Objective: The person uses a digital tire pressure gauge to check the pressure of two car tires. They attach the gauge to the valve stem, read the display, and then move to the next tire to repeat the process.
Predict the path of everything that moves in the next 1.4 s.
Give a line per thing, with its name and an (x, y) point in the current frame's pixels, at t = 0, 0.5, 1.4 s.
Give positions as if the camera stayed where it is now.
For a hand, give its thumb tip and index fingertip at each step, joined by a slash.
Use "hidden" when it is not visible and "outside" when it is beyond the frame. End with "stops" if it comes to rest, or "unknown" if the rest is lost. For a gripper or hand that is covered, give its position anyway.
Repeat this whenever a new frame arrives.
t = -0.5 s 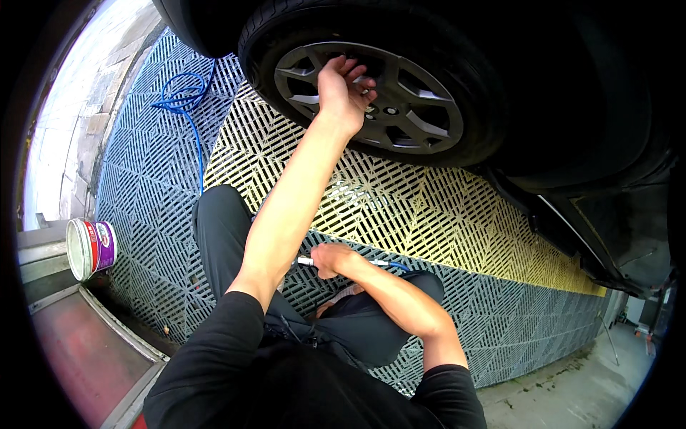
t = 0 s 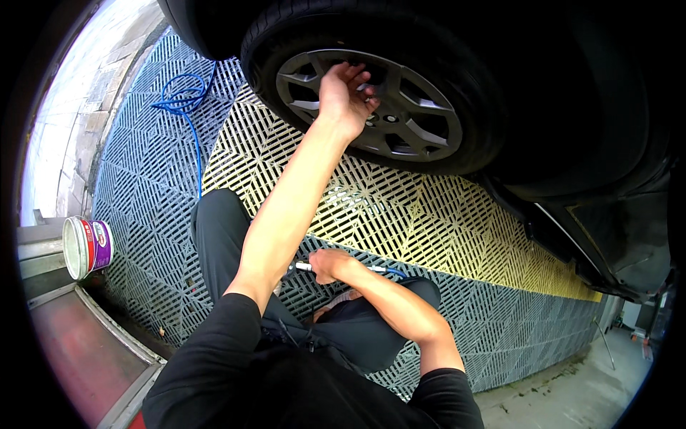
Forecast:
tire pressure gauge with hose: (305, 266) (307, 268) (319, 277)
left hand: (351, 65)/(360, 67) (349, 65)/(362, 65) (363, 80)/(374, 88)
right hand: (325, 275)/(322, 268) (326, 275)/(322, 268) (335, 286)/(332, 274)

